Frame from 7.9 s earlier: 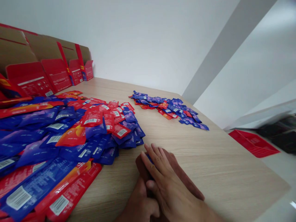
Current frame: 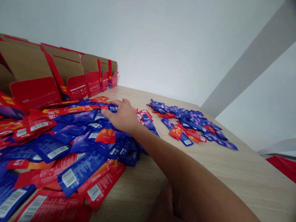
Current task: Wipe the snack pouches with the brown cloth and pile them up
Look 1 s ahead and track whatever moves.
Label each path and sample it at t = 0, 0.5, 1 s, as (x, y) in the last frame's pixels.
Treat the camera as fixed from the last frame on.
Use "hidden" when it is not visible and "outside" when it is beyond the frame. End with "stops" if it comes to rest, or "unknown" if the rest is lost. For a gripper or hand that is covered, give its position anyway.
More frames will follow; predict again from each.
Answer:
small red-orange snack pouch: (176, 132) (176, 132) (175, 125)

